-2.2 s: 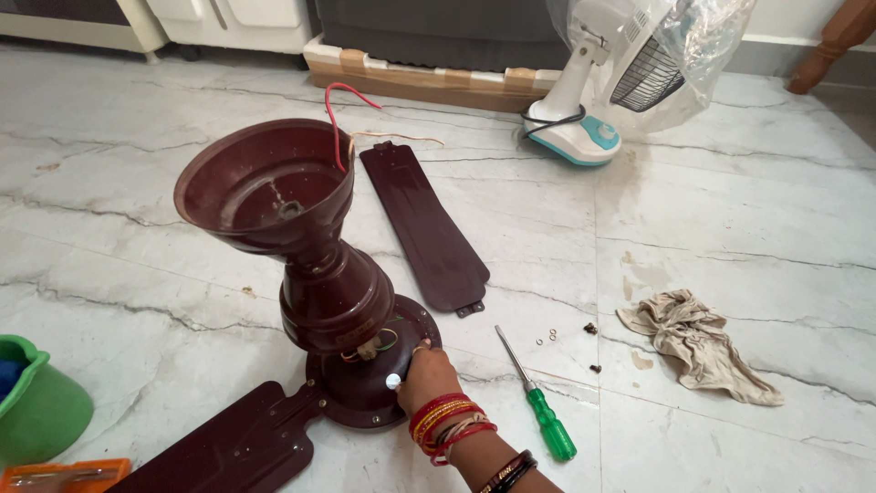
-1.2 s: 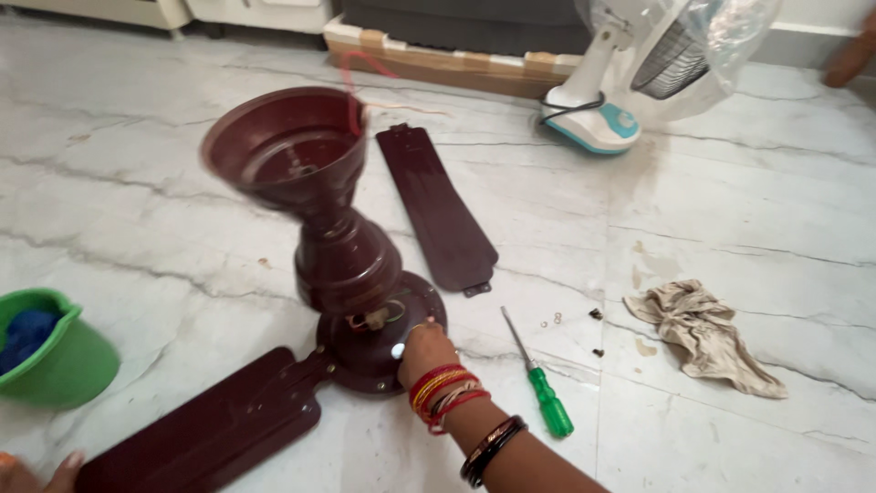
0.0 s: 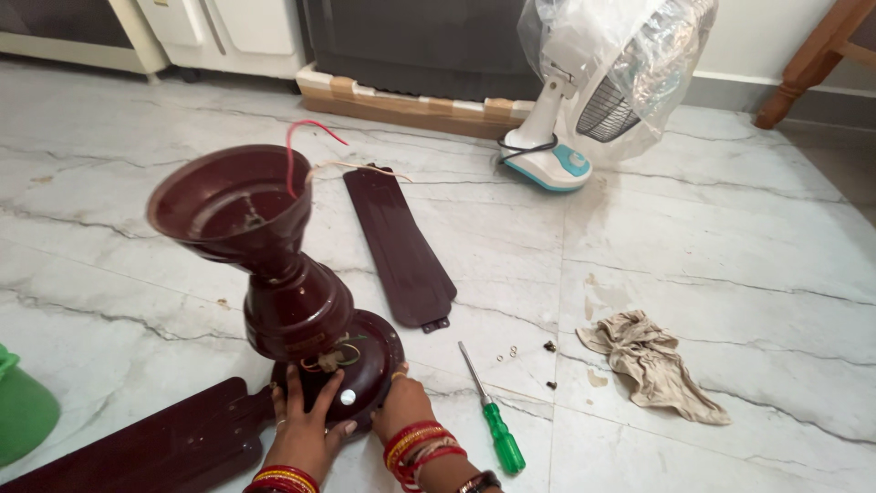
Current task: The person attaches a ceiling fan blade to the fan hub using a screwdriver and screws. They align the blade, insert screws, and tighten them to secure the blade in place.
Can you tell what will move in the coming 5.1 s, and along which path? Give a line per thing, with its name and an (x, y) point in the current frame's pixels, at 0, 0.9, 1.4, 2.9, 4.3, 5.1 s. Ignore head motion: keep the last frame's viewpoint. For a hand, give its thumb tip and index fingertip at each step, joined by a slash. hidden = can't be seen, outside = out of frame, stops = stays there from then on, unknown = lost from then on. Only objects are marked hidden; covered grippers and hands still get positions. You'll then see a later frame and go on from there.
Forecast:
maroon fan blade: (401, 246) (401, 246) (401, 246) (401, 246) (400, 236) (428, 263)
left hand: (356, 424)/(341, 369) (390, 405)/(389, 370) (420, 371)/(419, 361) (527, 367)/(533, 349) (398, 355)/(387, 326) (449, 291)/(444, 301)
right hand: (376, 414)/(413, 362) (396, 380)/(397, 377) (426, 364)/(451, 349) (559, 371)/(553, 374) (447, 289)/(451, 299) (451, 363)/(454, 354)

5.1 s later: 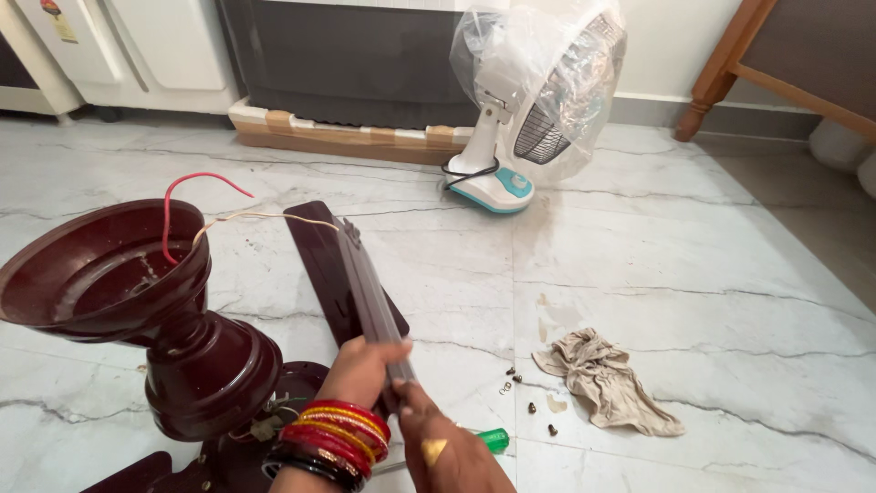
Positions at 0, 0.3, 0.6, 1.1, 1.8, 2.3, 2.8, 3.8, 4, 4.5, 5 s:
maroon ceiling fan body: (215, 377) (215, 377) (215, 377) (215, 377) (215, 377) (215, 377) (215, 377) (200, 372) (190, 361) (194, 362) (204, 370)
maroon fan blade: (372, 308) (385, 330) (422, 351) (397, 393) (376, 456) outside outside outside outside outside outside
left hand: (400, 333)/(398, 342) (410, 381)/(407, 357) (470, 440)/(452, 394) (377, 417)/(363, 396) (366, 458)/(372, 451) outside/(388, 490) outside (261, 478)/(195, 479) (246, 472)/(194, 454) (239, 474)/(200, 444) (238, 484)/(210, 451)
right hand: (406, 418)/(409, 406) (433, 348)/(437, 357) (439, 301)/(457, 336) (458, 456)/(469, 454) (423, 464)/(455, 466) outside outside/(385, 442) (321, 419)/(346, 377) (311, 420)/(341, 381) outside/(348, 444) outside/(321, 482)

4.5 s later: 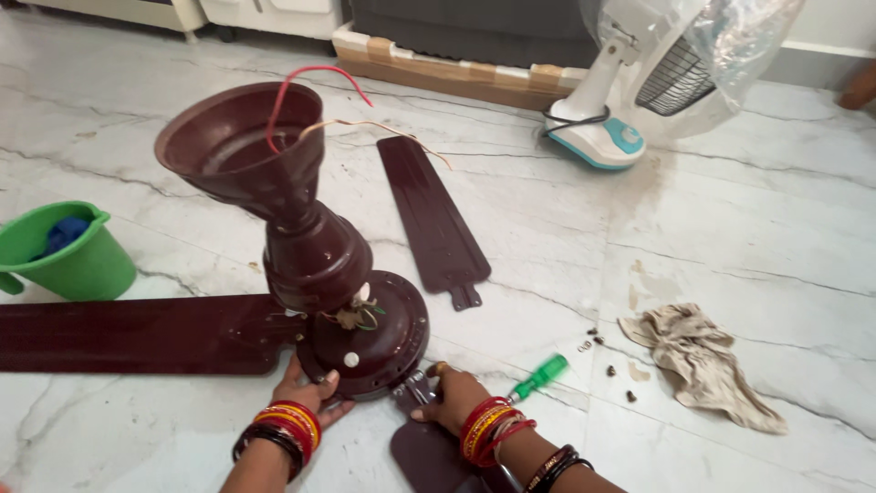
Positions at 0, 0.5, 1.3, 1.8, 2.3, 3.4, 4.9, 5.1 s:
maroon ceiling fan body: (318, 267) (323, 274) (327, 273) (326, 264) (334, 269) (335, 273) (345, 282) (345, 273)
maroon fan blade: (441, 459) (409, 470) (394, 444) (390, 473) (406, 466) (384, 467) (409, 471) (405, 465)
left hand: (337, 376)/(306, 345) (336, 384)/(313, 353) (332, 380)/(310, 349) (330, 386)/(308, 375) (333, 386)/(310, 365) (327, 386)/(303, 362) (335, 393)/(304, 369) (345, 394)/(303, 368)
right hand: (412, 413)/(430, 372) (392, 422)/(407, 397) (391, 382)/(423, 381) (388, 429)/(412, 430) (392, 417)/(416, 405) (375, 429)/(407, 411) (397, 427)/(414, 425) (393, 425)/(413, 424)

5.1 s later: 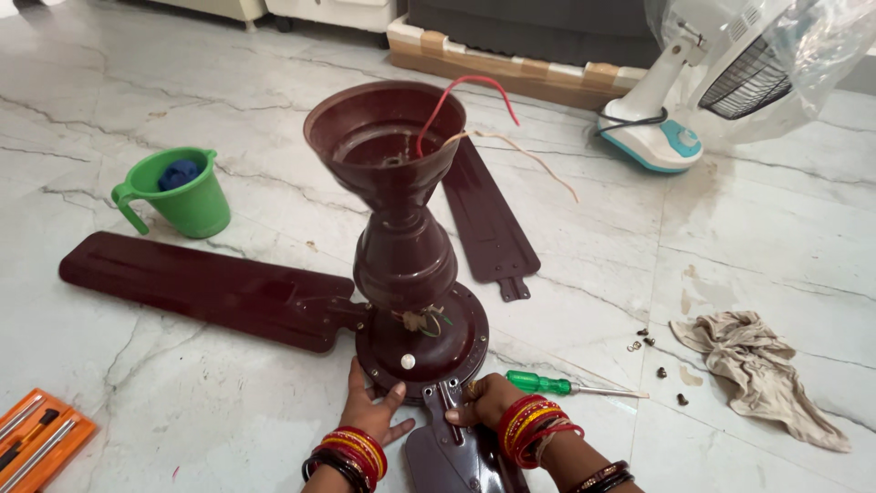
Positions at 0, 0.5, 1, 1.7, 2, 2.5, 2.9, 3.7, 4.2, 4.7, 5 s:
left hand: (399, 385)/(357, 356) (408, 397)/(358, 357) (400, 403)/(356, 358) (400, 401)/(352, 356) (398, 402)/(355, 355) (415, 403)/(403, 372) (423, 410)/(413, 373) (416, 405)/(417, 362) (415, 403)/(413, 374) (415, 406)/(415, 394) (416, 404)/(416, 392)
right hand: (446, 419)/(463, 419) (447, 411)/(466, 395) (447, 411)/(460, 412) (443, 408)/(455, 410) (441, 409)/(455, 411) (454, 411)/(472, 385) (456, 403)/(466, 357) (452, 402)/(464, 370) (450, 403)/(456, 368) (452, 403)/(455, 378) (453, 403)/(455, 377)

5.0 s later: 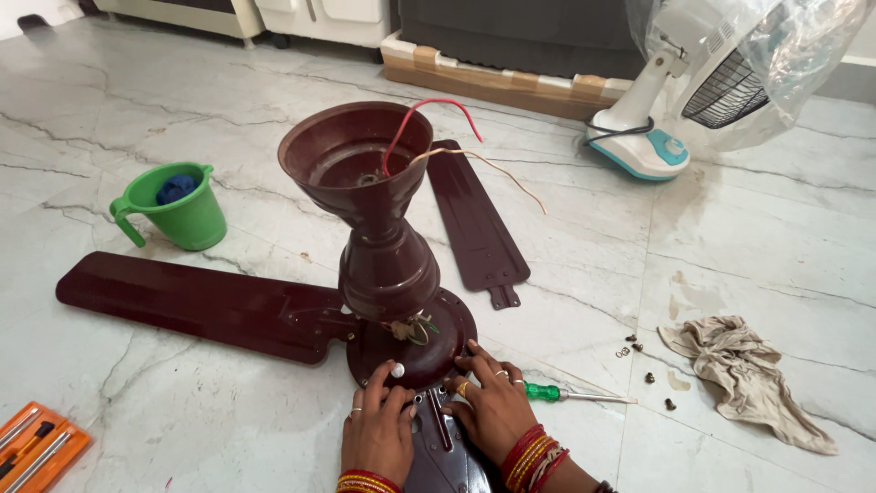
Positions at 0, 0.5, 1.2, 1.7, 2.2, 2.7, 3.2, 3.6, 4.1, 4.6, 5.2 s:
maroon fan blade: (445, 459) (448, 461) (461, 456) (461, 456) (461, 456) (461, 456) (462, 463) (461, 470) (458, 471) (456, 461) (447, 456)
small dark screw: (649, 378) (649, 378) (646, 371) (644, 367) (461, 368) (442, 379) (442, 384) (444, 387) hidden hidden (441, 389)
left hand: (409, 411)/(410, 399) (408, 413)/(407, 397) (522, 411)/(511, 378) (539, 425)/(534, 388) (445, 372)/(448, 364) (429, 387)/(432, 383) (427, 387)/(430, 381) (434, 392)/(432, 387) (437, 393)/(436, 390) (431, 389)/(436, 386) (432, 386)/(435, 385)
right hand: (445, 409)/(448, 384) (444, 408)/(447, 382) (620, 383)/(609, 357) (649, 374)/(640, 369) (468, 366)/(467, 361) (444, 377)/(444, 378) (443, 380)/(443, 376) (444, 383)/(446, 375) (448, 382)/(450, 385) (449, 399)/(451, 388) (447, 395)/(448, 386)

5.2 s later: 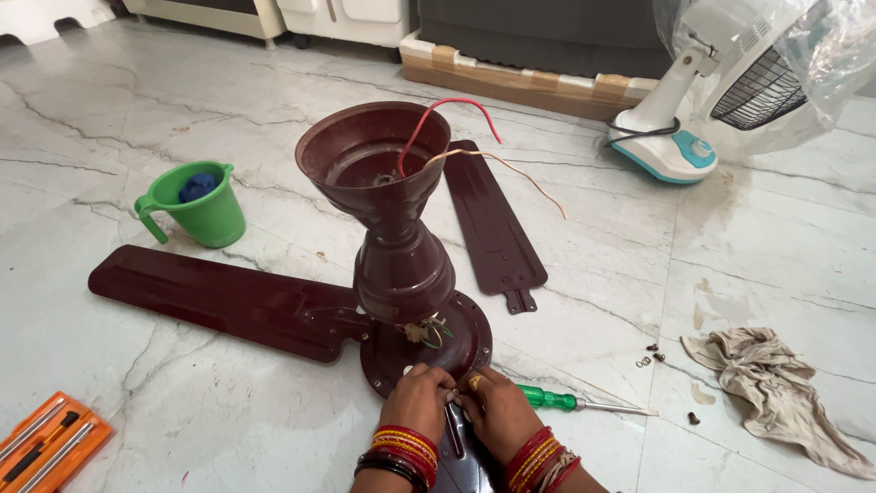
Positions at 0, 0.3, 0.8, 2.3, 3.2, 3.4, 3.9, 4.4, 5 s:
maroon fan blade: (463, 463) (466, 465) (471, 467) (475, 473) (483, 484) (481, 485) (479, 487) (477, 487) (473, 492)

